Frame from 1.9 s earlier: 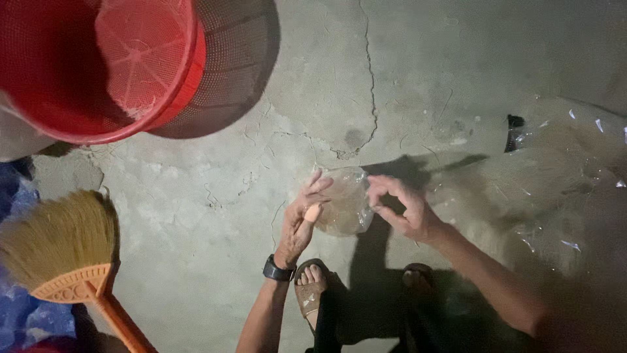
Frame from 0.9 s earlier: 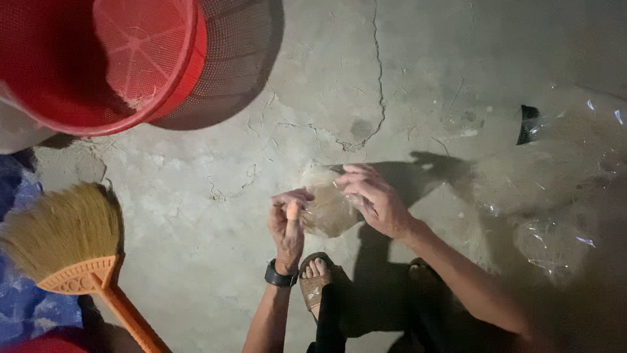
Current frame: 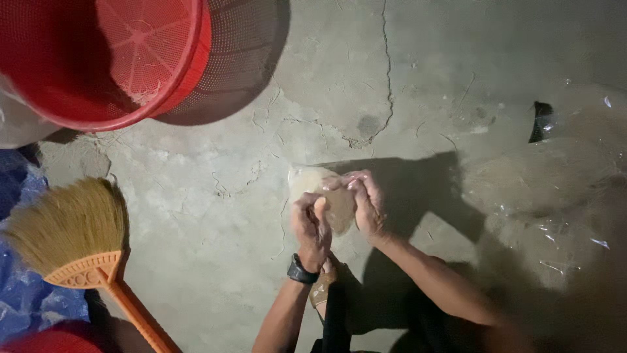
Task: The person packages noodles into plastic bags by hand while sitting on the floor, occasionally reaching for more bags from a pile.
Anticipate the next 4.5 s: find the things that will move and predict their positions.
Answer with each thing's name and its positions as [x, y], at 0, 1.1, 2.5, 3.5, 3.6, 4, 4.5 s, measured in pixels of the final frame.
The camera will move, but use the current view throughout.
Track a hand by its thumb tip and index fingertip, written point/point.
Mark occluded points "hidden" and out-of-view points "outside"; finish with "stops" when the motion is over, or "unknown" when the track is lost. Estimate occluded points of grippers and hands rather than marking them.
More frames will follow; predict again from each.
clear plastic bag of noodles: [322, 196] [302, 209] [304, 208] [310, 216] [313, 207] [310, 209] [317, 216]
left hand: [320, 202]/[319, 205] [298, 224]/[293, 225] [276, 231]/[289, 233] [282, 206]/[302, 222] [290, 217]/[307, 223] [295, 222]/[314, 219] [295, 198]/[314, 222]
right hand: [354, 183]/[343, 190] [322, 192]/[316, 200] [294, 218]/[290, 225] [339, 192]/[336, 194] [340, 187]/[336, 191] [340, 184]/[329, 190] [323, 195]/[312, 205]

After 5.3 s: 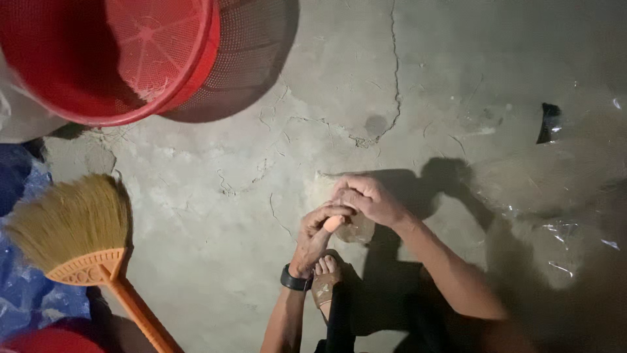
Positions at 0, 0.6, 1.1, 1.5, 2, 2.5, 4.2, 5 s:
clear plastic bag of noodles: [340, 208] [336, 203] [339, 202] [338, 197] [337, 196] [340, 189] hidden hidden
left hand: [346, 219]/[353, 214] [374, 229]/[363, 202] [368, 219]/[361, 226] [369, 218]/[364, 221] [362, 222]/[349, 226] [367, 218]/[361, 222] unknown
right hand: [338, 197]/[331, 202] [365, 214]/[369, 218] [374, 228]/[366, 224] [382, 226]/[388, 236] [367, 238]/[360, 229] [365, 228]/[367, 251] unknown

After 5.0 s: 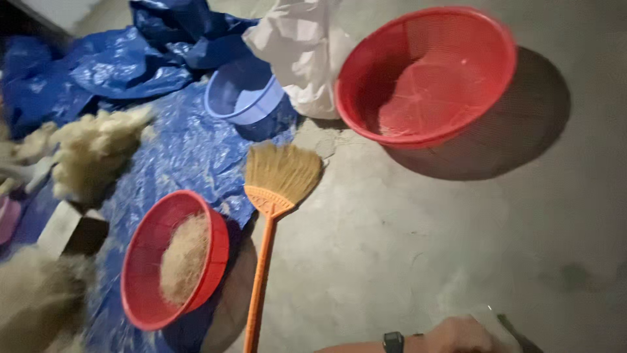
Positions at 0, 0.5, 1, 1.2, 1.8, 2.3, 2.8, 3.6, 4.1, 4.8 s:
clear plastic bag of noodles: hidden [410, 266] [404, 226] [413, 233] [403, 256] [392, 251] [387, 250] [388, 253] [395, 248] [419, 251]

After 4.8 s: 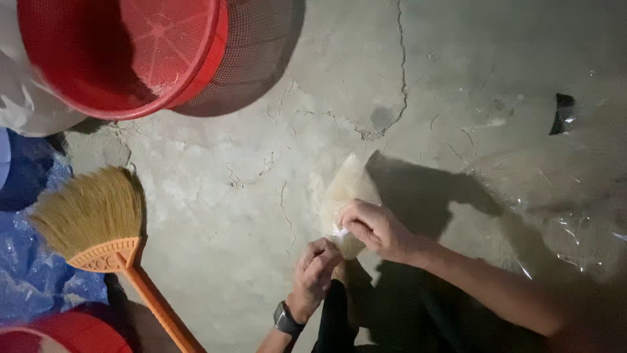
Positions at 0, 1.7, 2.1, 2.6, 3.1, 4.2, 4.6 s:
clear plastic bag of noodles: [350, 201] [345, 293] [329, 285] [332, 284] [337, 236] [334, 225] [345, 230]
left hand: [335, 259]/[338, 258] [325, 259]/[326, 259] [328, 279]/[332, 225] [335, 285]/[342, 237] [340, 264]/[338, 256] [332, 260]/[336, 260] [332, 246]/[326, 254]
right hand: [348, 228]/[342, 231] [334, 262]/[334, 275] [335, 283]/[315, 275] [330, 277]/[333, 281] [341, 252]/[343, 251] [338, 252]/[341, 259] [341, 247]/[350, 255]

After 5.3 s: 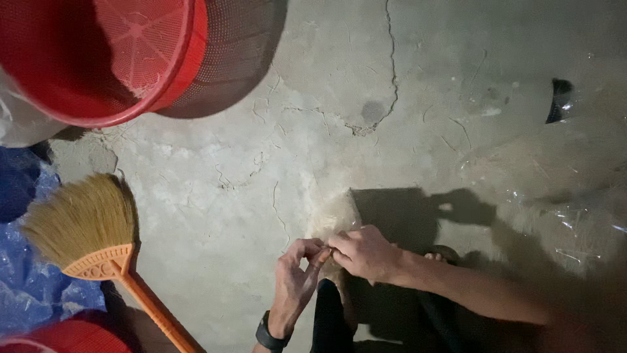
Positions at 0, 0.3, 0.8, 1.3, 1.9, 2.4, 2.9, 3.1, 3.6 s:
clear plastic bag of noodles: [334, 226] [332, 225] [335, 224] [335, 224] [328, 229] [319, 232] [319, 224] [318, 220] [311, 214]
left hand: [328, 258]/[322, 260] [326, 254]/[322, 260] [328, 254]/[328, 253] [322, 251]/[319, 253] [310, 251]/[314, 245] [311, 250]/[310, 263] [316, 245]/[314, 248] [309, 242]/[309, 241] [311, 233]/[276, 199]
right hand: [336, 253]/[342, 255] [323, 244]/[325, 242] [329, 239]/[338, 245] [328, 244]/[326, 244] [318, 240]/[314, 239] [326, 225]/[325, 229] [311, 219]/[313, 219] [313, 211]/[316, 212] [321, 235]/[301, 184]

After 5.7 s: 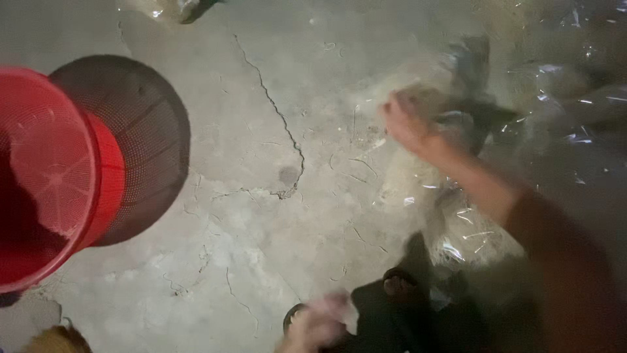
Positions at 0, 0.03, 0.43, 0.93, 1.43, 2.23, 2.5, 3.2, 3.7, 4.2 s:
clear plastic bag of noodles: [416, 86] [412, 85] [360, 144] [325, 205] [298, 269] [277, 257] [277, 270] outside [270, 296] [293, 307]
right hand: [390, 121]/[388, 113] [385, 127]/[379, 120] [349, 184]/[344, 174] [332, 198]/[333, 177] [324, 292]/[329, 282] [314, 278]/[307, 270] [294, 278]/[295, 272] [270, 337]/[289, 331] [295, 306]/[300, 307] [321, 328]/[336, 335]

